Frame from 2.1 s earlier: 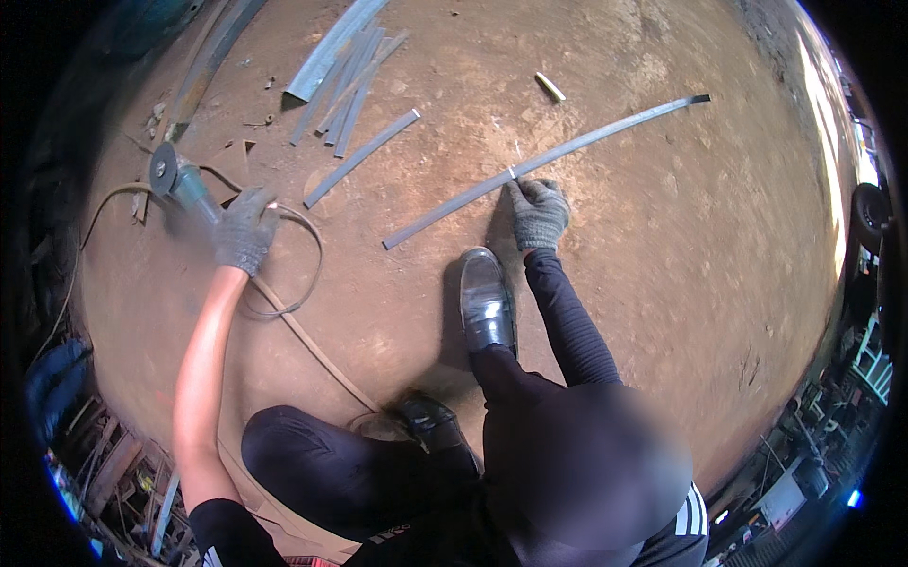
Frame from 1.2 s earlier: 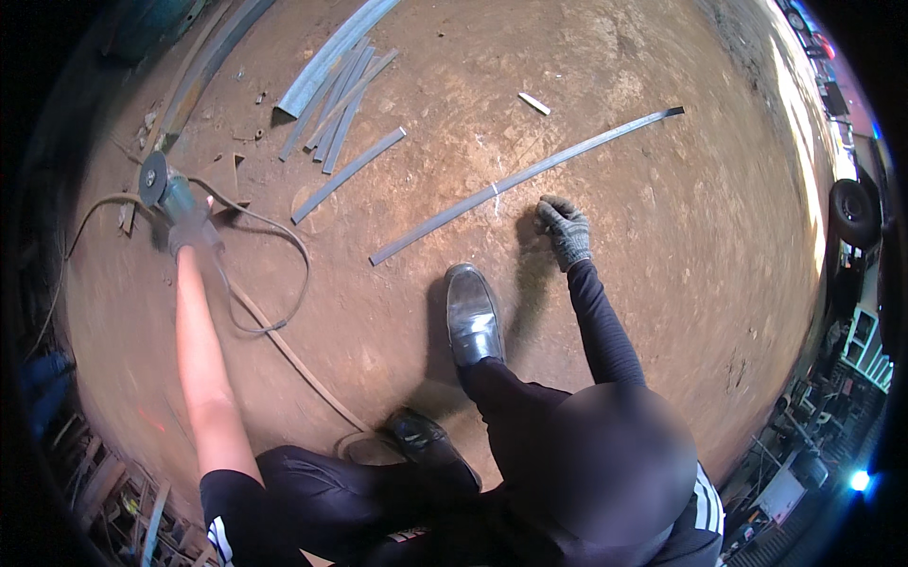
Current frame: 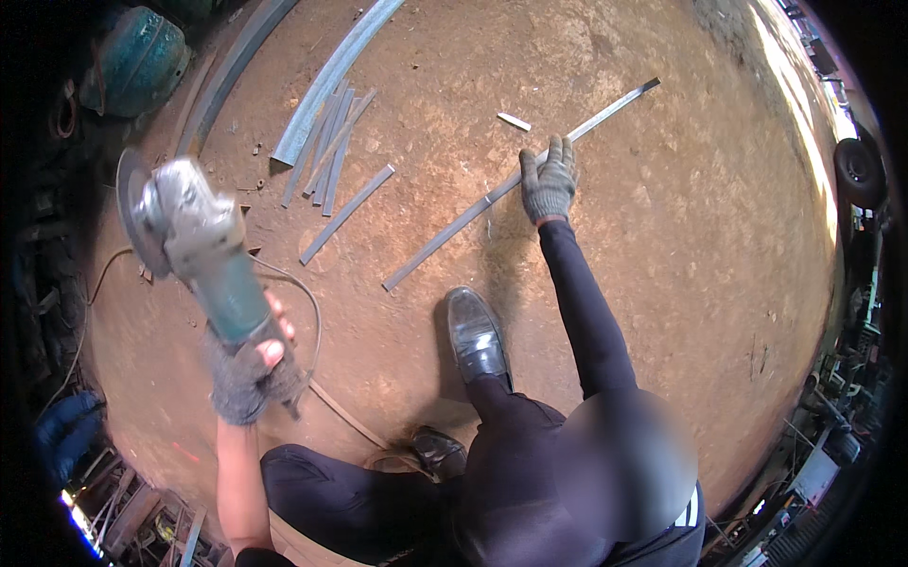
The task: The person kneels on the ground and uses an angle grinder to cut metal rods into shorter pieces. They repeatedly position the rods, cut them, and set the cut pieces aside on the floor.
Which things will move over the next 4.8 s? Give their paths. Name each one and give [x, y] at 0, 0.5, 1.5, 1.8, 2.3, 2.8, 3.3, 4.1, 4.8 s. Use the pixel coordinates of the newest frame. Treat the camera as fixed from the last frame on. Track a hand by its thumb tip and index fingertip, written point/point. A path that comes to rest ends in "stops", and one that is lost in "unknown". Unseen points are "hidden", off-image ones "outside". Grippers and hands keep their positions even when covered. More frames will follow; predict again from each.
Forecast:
teal angle grinder: [220, 276] [452, 206] [580, 249] [571, 244] [559, 212] [545, 220] [542, 224] [532, 221] [516, 220]
long gray metal rod: [522, 176] [508, 177] [508, 177] [508, 177] [508, 177] [508, 177] [493, 192] [488, 182] [475, 191]
left hand: [272, 346]/[261, 293] [495, 244]/[483, 230] [575, 297]/[554, 261] [559, 312]/[544, 282] [570, 279]/[551, 258] [499, 295]/[481, 289] [414, 302]/[420, 268] [398, 244]/[390, 237] [396, 248]/[404, 237]
right hand: [515, 156]/[545, 141] [508, 312]/[510, 280] [555, 284]/[552, 266] [550, 268]/[548, 244] [546, 219]/[542, 216] [530, 240]/[544, 227] [532, 241]/[549, 224] [521, 240]/[541, 225] [508, 242]/[530, 222]

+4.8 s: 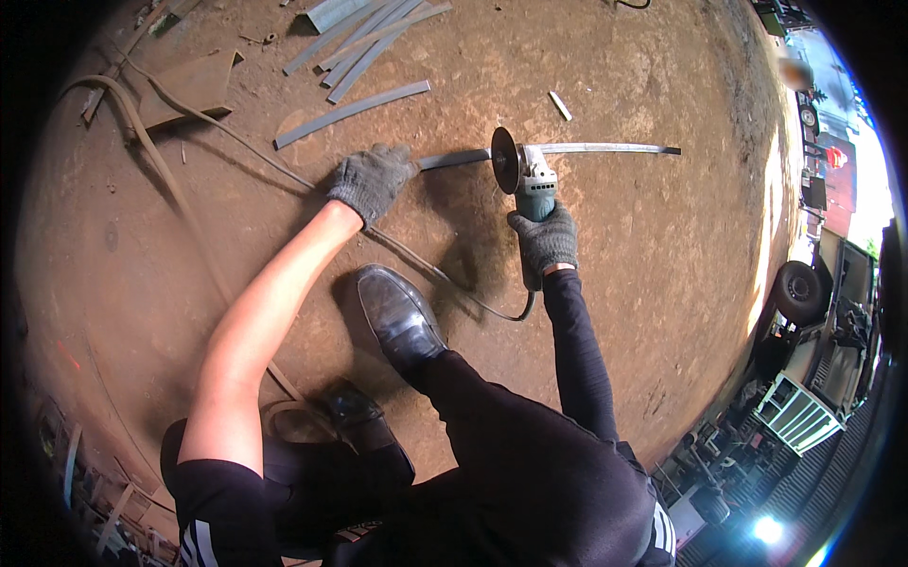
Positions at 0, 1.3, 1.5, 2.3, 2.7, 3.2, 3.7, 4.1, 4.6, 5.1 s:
teal angle grinder: [535, 200] [559, 204] [558, 202] [556, 202] [556, 202] [557, 198] [562, 184] stops
long gray metal rod: [490, 155] [510, 160] stops
left hand: [396, 174]/[407, 166] [425, 183]/[421, 176] [424, 183]/[415, 176] [427, 184]/[415, 176] [425, 183]/[414, 175] [426, 184]/[416, 176] [424, 179]/[419, 176] [427, 185]/[417, 176] stops
right hand: [513, 217]/[537, 207] [540, 221]/[560, 209] [538, 218]/[559, 207] [538, 220]/[561, 209] [535, 221]/[557, 211] [535, 215]/[555, 203] [541, 203]/[562, 192] [539, 211]/[559, 199] stops

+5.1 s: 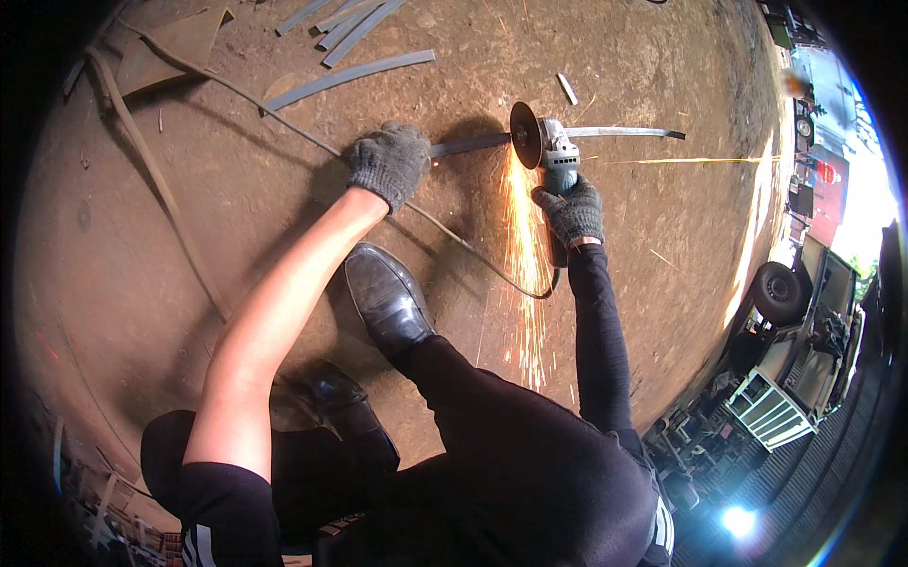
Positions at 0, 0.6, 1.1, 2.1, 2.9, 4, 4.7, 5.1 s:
teal angle grinder: [558, 173] [558, 185] [561, 191] [556, 182] [556, 170] [562, 180] [556, 169] [560, 175]

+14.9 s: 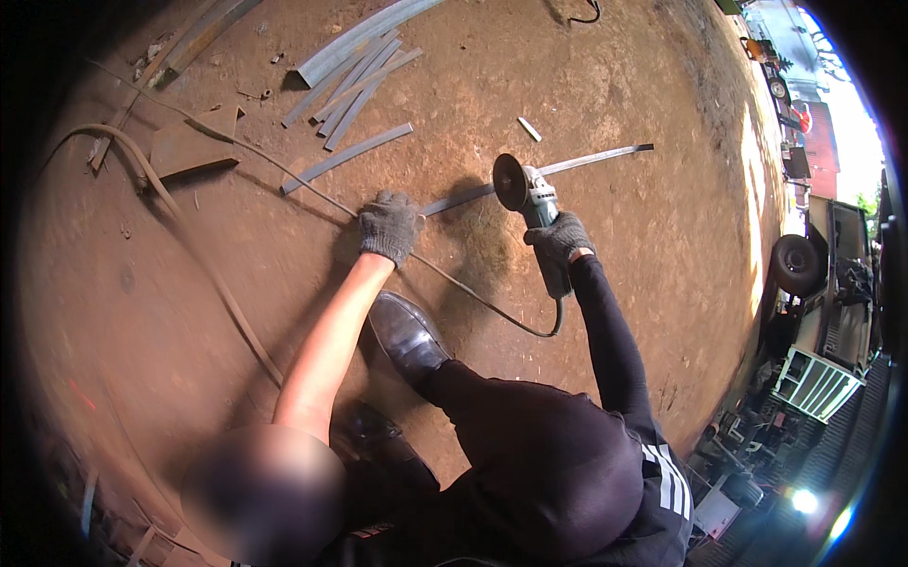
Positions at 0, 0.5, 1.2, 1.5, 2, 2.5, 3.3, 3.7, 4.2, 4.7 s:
teal angle grinder: [539, 211] [515, 192] [463, 153] [457, 151] [349, 136] [169, 126] [183, 141] [176, 141] stops
long gray metal rod: [491, 189] [522, 178] [522, 178] [522, 178] [522, 178] [522, 178] [522, 178] [518, 189] [516, 206] [441, 233]
left hand: [419, 220]/[409, 211] [442, 315]/[438, 294] [377, 307]/[363, 274] [386, 307]/[380, 270] [374, 228]/[360, 221] [181, 169]/[187, 170] [193, 174]/[197, 179] [206, 165]/[203, 178] [197, 197]/[179, 209] [348, 262]/[328, 244]
right hand: [530, 238]/[546, 231] [486, 216]/[477, 203] [392, 177]/[371, 173] [398, 175]/[377, 174] [326, 198]/[312, 172] [484, 168]/[495, 153] [533, 195]/[526, 172] [529, 192]/[529, 179] [526, 201]/[526, 196] [464, 241]/[468, 233]

